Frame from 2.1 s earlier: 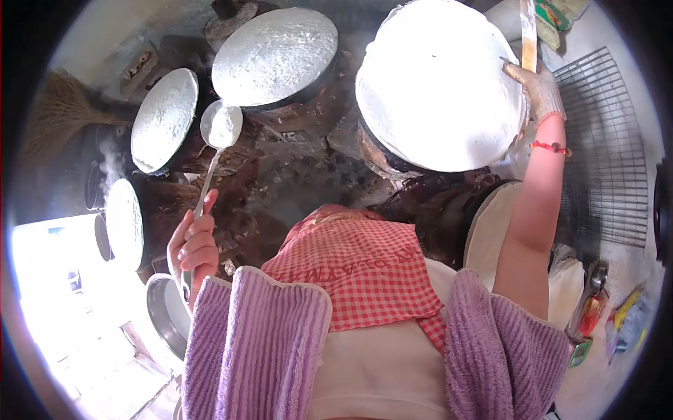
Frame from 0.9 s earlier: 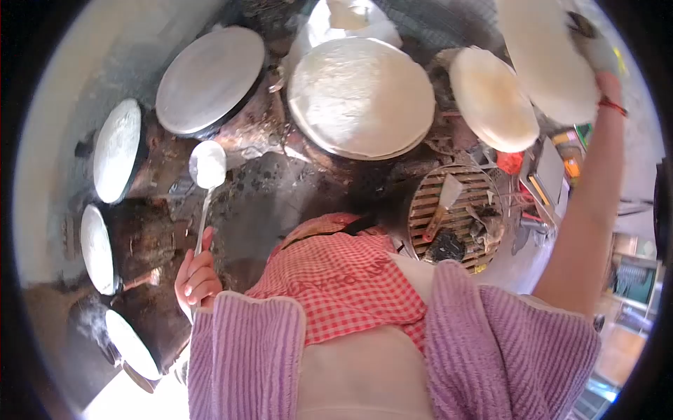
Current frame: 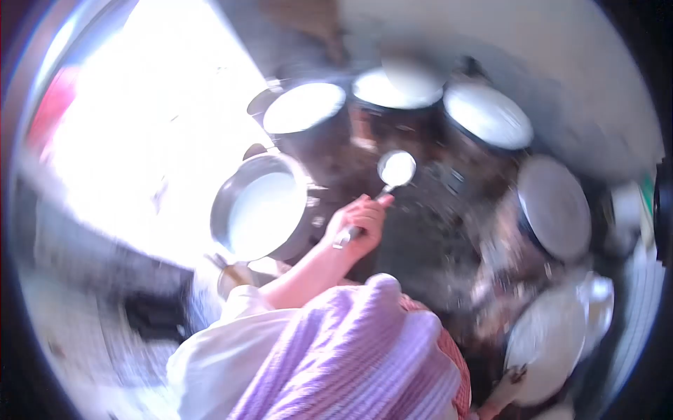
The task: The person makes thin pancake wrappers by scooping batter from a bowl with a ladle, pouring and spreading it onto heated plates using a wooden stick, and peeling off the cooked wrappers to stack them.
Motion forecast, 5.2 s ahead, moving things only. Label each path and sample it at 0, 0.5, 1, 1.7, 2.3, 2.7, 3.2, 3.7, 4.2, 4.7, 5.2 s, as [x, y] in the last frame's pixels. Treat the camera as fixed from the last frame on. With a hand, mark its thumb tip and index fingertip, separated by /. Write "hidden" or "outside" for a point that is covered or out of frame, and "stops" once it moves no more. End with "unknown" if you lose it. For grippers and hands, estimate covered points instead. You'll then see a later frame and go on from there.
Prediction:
metal ladle: [383, 195] [194, 176] [254, 203] [214, 158] [200, 184] [191, 179] [306, 140] [543, 88] [558, 180] [548, 130] [492, 70]
flat wooden spreading stick: [470, 351] [277, 161] [263, 174] [243, 153] [243, 168] [258, 143] [412, 120] [557, 198] [549, 223] [573, 198] [568, 179]
left hand: [367, 196]/[389, 193] [199, 190]/[207, 185] [255, 211]/[254, 217] [216, 160]/[221, 160] [196, 191]/[203, 179] [196, 191]/[202, 188] [290, 148]/[300, 149] [518, 94]/[525, 91] [551, 180]/[550, 186] [540, 134]/[542, 140] [485, 79]/[490, 82]
right hand: [514, 369]/[524, 364] [292, 189]/[299, 179] [269, 178]/[274, 180] [263, 162]/[254, 152] [269, 163]/[271, 169] [273, 146]/[276, 140] [396, 162]/[413, 157] [526, 214]/[531, 220] [516, 220]/[522, 231] [552, 200]/[558, 206] [551, 187]/[556, 196]

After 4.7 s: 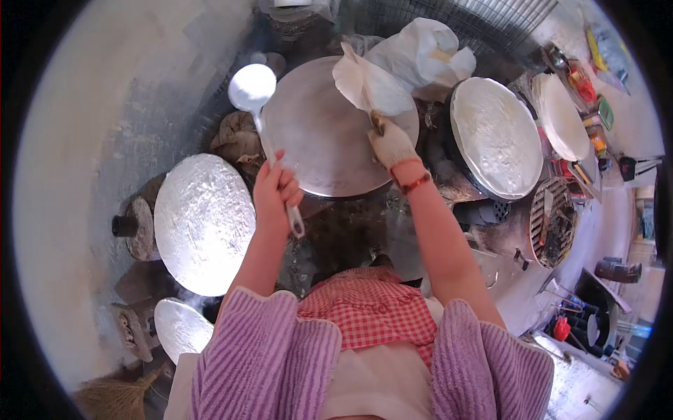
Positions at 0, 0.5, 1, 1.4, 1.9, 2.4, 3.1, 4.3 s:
metal ladle: [264, 139] [165, 249] [156, 268] [165, 273] [181, 317] [182, 322] [169, 300] [359, 215]
flat wooden spreading stick: [364, 89] [338, 96] [371, 114] [373, 116] [384, 71] [357, 76] [316, 131] [423, 185]
left hand: [278, 161]/[284, 153] [190, 266]/[189, 251] [182, 285]/[181, 270] [195, 288]/[191, 270] [224, 322]/[215, 306] [221, 326]/[212, 310] [200, 309]/[194, 293] [356, 267]/[347, 242]
right hand: [373, 133]/[374, 118] [358, 136]/[363, 122] [380, 145]/[380, 135] [391, 139]/[388, 131] [406, 109]/[401, 100] [393, 108]/[386, 103] [382, 131]/[368, 123] [438, 234]/[439, 222]

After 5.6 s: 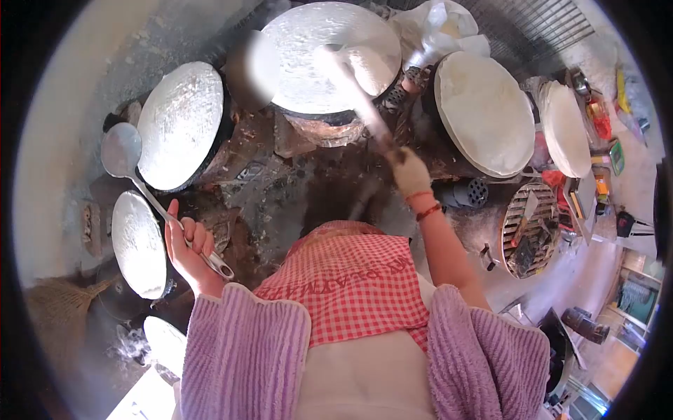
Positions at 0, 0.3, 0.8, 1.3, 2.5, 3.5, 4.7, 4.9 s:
metal ladle: [153, 201] [185, 167] [235, 109] [280, 103] [215, 55] [403, 59] [446, 105] [496, 110]
flat wooden spreading stick: [360, 103] [365, 56] [361, 70] [374, 95] [329, 132] [549, 118] [578, 104] [581, 102]
thin round pancake wrapper: [485, 113] [485, 113] [485, 113] [485, 113] [485, 113] [485, 116] [611, 126] [580, 132]
left hand: [171, 220]/[176, 201] [202, 191]/[209, 175] [248, 141]/[251, 130] [287, 113]/[297, 113] [161, 111]/[204, 85] [386, 63]/[408, 68] [426, 124]/[445, 122] [486, 121]/[496, 125]
right hand: [385, 147]/[396, 154] [380, 81]/[383, 95] [376, 105]/[377, 95] [401, 133]/[395, 124] [371, 186]/[369, 163] [541, 122]/[539, 120] [631, 134]/[632, 128] [593, 143]/[593, 133]

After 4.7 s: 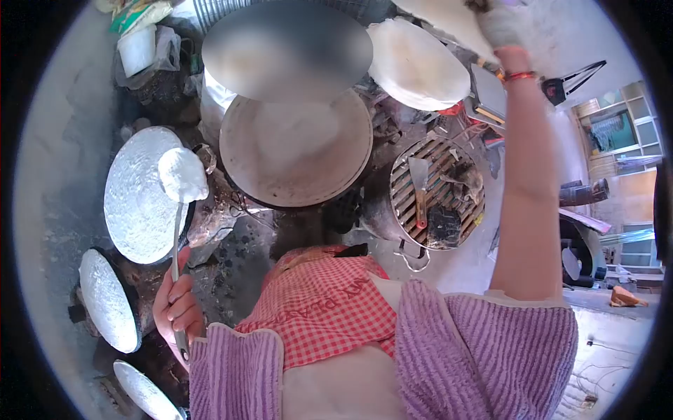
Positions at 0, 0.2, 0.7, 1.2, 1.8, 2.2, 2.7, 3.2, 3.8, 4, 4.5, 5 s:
metal ladle: [177, 236] [199, 210] [298, 114] [334, 135] [164, 210] [155, 251] [83, 266] hidden hidden hidden [107, 405] [495, 214]
flat wooden spreading stick: [389, 32] [392, 26] [384, 57] [370, 140] [366, 132] [348, 121] [329, 129] [307, 114] [319, 102] [283, 122] [342, 129] [332, 118]
thin round pancake wrapper: [447, 19] [420, 56] [416, 63] stops
left hand: [167, 275]/[186, 250] [183, 249]/[212, 222] [270, 130]/[304, 123] [337, 128]/[342, 133] [190, 246]/[183, 229] [178, 314]/[157, 282] [171, 363]/[165, 360] [241, 366]/[229, 355] [219, 390]/[205, 366] [213, 393]/[199, 364] [148, 417]/[138, 391] [466, 288]/[485, 246]
right hand: [474, 6]/outside [439, 57]/[432, 48] [428, 101]/[426, 88] [385, 203]/[387, 188] [366, 179]/[366, 166] [350, 159]/[351, 150] [340, 168]/[342, 159] [330, 145]/[328, 136] [343, 133]/[343, 128] [321, 144]/[317, 135] [362, 161]/[358, 154] [348, 149]/[344, 142]

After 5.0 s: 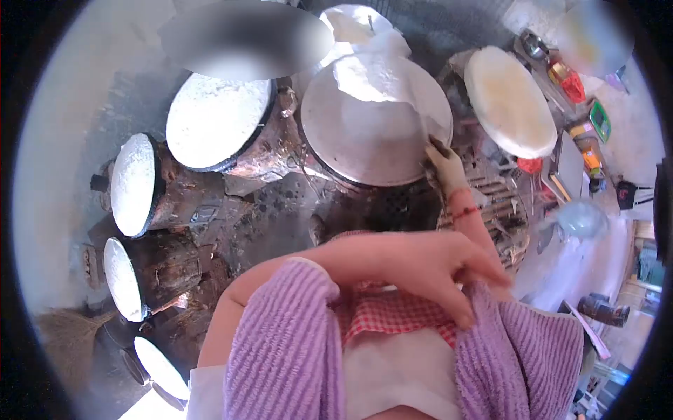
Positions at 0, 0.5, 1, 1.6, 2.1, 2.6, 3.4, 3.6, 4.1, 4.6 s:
metal ladle: [531, 257] [336, 126] [169, 213] [193, 167] [208, 157] [287, 145] [196, 172] [165, 210] [150, 219] [173, 226]
flat wooden spreading stick: [419, 113] [392, 124] [369, 101] [420, 93] [392, 98] [372, 123] [316, 145] [302, 149] [404, 183] [432, 182]
left hand: [471, 317]/[507, 286] [341, 225]/[345, 221] [172, 236]/[172, 219] [204, 188]/[204, 175] [214, 170]/[217, 159] [280, 180]/[275, 153] [201, 217]/[209, 198] [174, 234]/[182, 222] [160, 240]/[167, 226] [183, 246]/[191, 230]
right hand: [422, 147]/[421, 141] [409, 165]/[408, 156] [404, 138]/[399, 125] [437, 118]/[432, 103] [417, 125]/[410, 110] [410, 156]/[406, 142] [310, 169]/[310, 167] [296, 159]/[292, 162] [397, 200]/[394, 205] [431, 220]/[431, 224]

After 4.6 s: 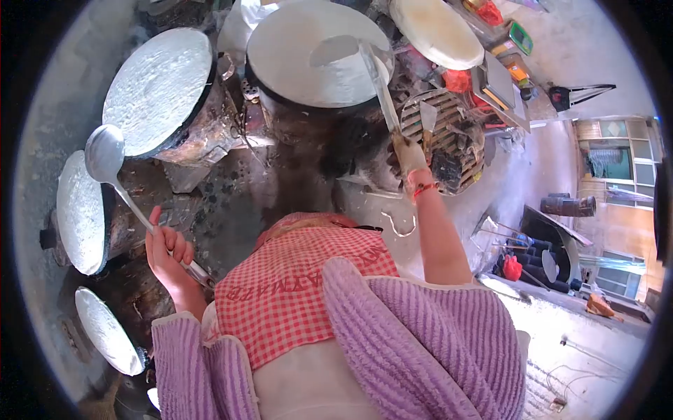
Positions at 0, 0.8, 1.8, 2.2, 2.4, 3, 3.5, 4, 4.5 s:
metal ladle: [135, 208] [209, 188] [178, 219] [332, 112] [346, 101] [315, 135] [240, 377] outside outside
flat wooden spreading stick: [384, 100] [399, 78] [349, 83] [362, 95] [354, 94] [408, 78] [241, 201] [156, 370] [91, 300]
left hand: [153, 226]/[157, 207] [235, 204]/[230, 184] [200, 235]/[197, 218] [339, 110]/[342, 115] [353, 97]/[354, 103] [317, 174]/[338, 146] [248, 379]/[244, 371] outside outside
right hand: [394, 133]/[393, 140] [406, 101]/[406, 92] [368, 108]/[366, 101] [376, 125]/[369, 115] [372, 116]/[362, 109] [415, 101]/[412, 97] [303, 212]/[285, 196] [184, 363]/[170, 350] [111, 297]/[104, 288]

